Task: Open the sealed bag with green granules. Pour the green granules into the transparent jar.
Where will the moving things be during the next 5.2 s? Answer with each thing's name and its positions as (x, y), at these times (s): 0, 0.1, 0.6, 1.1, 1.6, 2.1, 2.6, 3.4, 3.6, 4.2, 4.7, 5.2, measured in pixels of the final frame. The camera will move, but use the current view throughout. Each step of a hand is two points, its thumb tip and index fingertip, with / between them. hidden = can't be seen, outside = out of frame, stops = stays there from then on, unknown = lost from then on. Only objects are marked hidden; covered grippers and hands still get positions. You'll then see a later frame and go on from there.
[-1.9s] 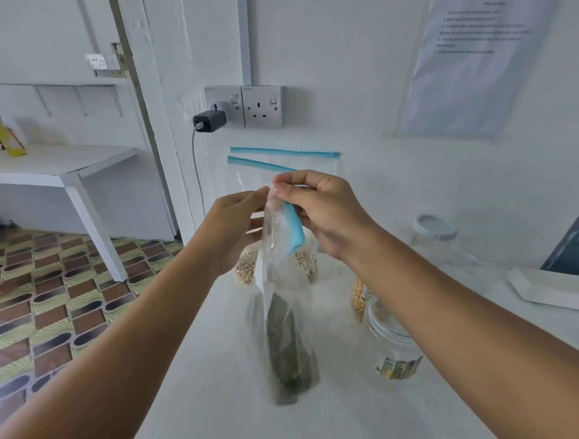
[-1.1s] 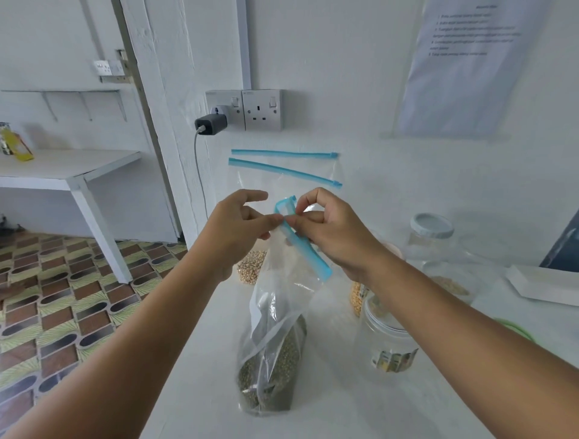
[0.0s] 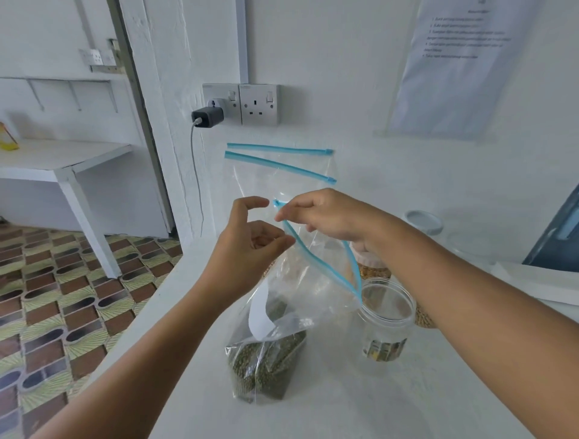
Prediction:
clear zip bag of green granules: (285, 303) (284, 304) (288, 308) (291, 306) (274, 259) (272, 266) (276, 257) (275, 264) stops
left hand: (293, 238)/(269, 205) (293, 241)/(269, 208) (265, 265)/(259, 263) (250, 308)/(258, 308) (206, 258)/(215, 250) (209, 273)/(219, 266) (217, 251)/(220, 240) (204, 256)/(210, 247) (214, 254)/(218, 240) (209, 237)/(205, 227) (190, 244)/(193, 243) (200, 243)/(201, 242)
right hand: (278, 210)/(275, 216) (280, 215)/(279, 220) (314, 228)/(292, 237) (310, 217)/(281, 217) (329, 199)/(300, 196) (306, 217)/(286, 215) (325, 205)/(300, 195) (327, 219)/(303, 212) (324, 220)/(301, 213) (333, 222)/(311, 211) (326, 224)/(301, 215) (328, 226)/(305, 216)

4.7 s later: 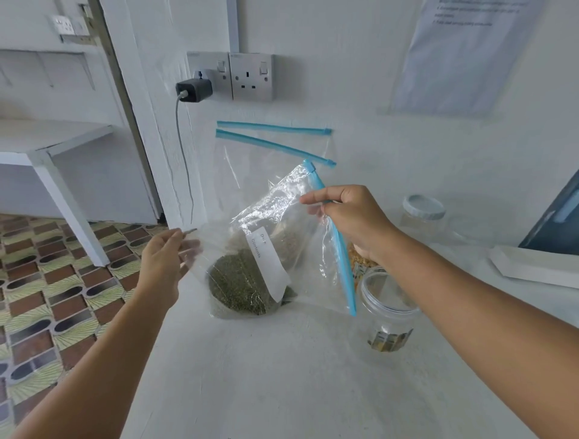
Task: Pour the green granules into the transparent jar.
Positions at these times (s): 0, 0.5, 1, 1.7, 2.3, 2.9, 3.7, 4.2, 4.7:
left hand: (180, 232)/(183, 231) (190, 231)/(191, 230) (201, 226)/(201, 215) (202, 214)/(196, 200) (203, 224)/(196, 213) (218, 241)/(227, 234) (184, 234)/(193, 221) (209, 259)/(220, 247) (204, 268)/(216, 254)
right hand: (328, 209)/(302, 199) (330, 211)/(306, 201) (330, 213)/(305, 204) (336, 220)/(310, 209) (331, 223)/(306, 214) (335, 224)/(307, 213) (336, 222)/(312, 213) (324, 222)/(301, 222) (320, 227)/(295, 224)

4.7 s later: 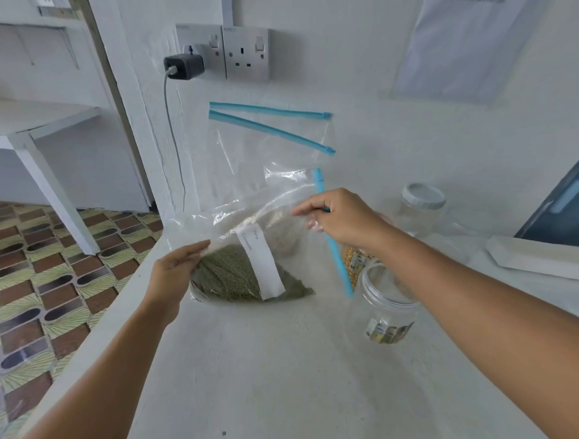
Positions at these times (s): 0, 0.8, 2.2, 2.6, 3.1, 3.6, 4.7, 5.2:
clear zip bag of green granules: (260, 247) (255, 244) (252, 250) (252, 252) (245, 236) (248, 243) (277, 186) (275, 177)
left hand: (198, 257)/(209, 244) (193, 241)/(199, 227) (199, 258)/(208, 247) (200, 266)/(209, 254) (181, 243)/(185, 231) (199, 267)/(205, 252) (218, 186)/(204, 159) (207, 165)/(200, 143)
right hand: (318, 216)/(293, 212) (319, 209)/(293, 207) (307, 209)/(284, 212) (310, 214)/(284, 220) (316, 196)/(293, 201) (307, 203)/(284, 205) (358, 159)/(357, 126) (363, 142)/(367, 110)

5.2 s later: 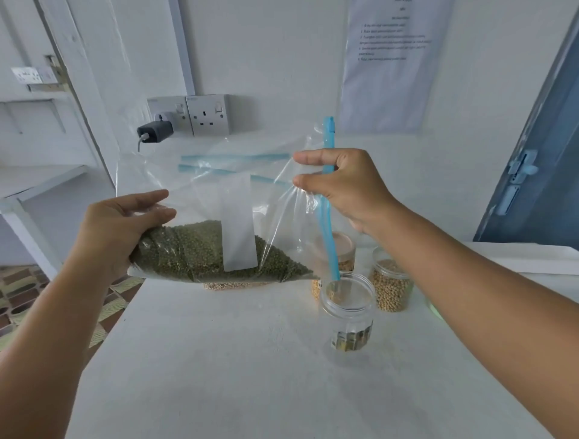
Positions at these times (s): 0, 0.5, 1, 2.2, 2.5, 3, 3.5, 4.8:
clear zip bag of green granules: (232, 215) (247, 213) (258, 211) (264, 210) (264, 210) (264, 209) (267, 209) (269, 210)
left hand: (174, 212)/(167, 195) (187, 198)/(181, 181) (198, 192)/(193, 173) (204, 182)/(199, 162) (205, 181)/(200, 162) (204, 176)/(200, 157) (209, 170)/(203, 152) (216, 172)/(210, 154)
right hand: (296, 181)/(298, 156) (320, 186)/(322, 160) (331, 189)/(333, 165) (338, 191)/(342, 168) (338, 191)/(341, 169) (339, 191)/(343, 169) (342, 193)/(346, 170) (340, 195)/(344, 174)

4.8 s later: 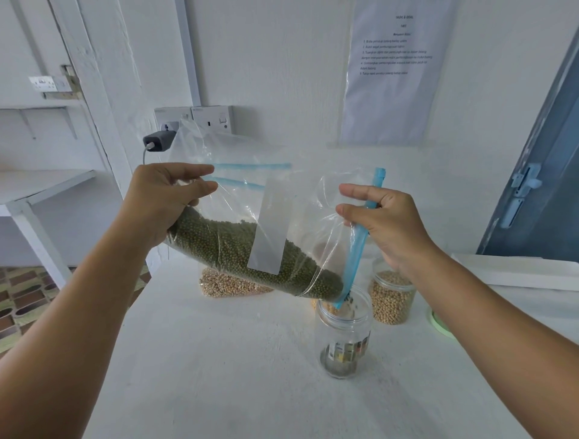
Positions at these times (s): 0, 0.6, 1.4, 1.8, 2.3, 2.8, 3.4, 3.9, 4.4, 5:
left hand: (216, 182)/(211, 165) (219, 181)/(214, 163) (221, 182)/(216, 165) (220, 180)/(216, 164) (216, 176)/(212, 158) (213, 175)/(209, 159) (214, 178)/(210, 163) (213, 175)/(210, 160) (214, 173)/(211, 157) (215, 169)/(212, 154)

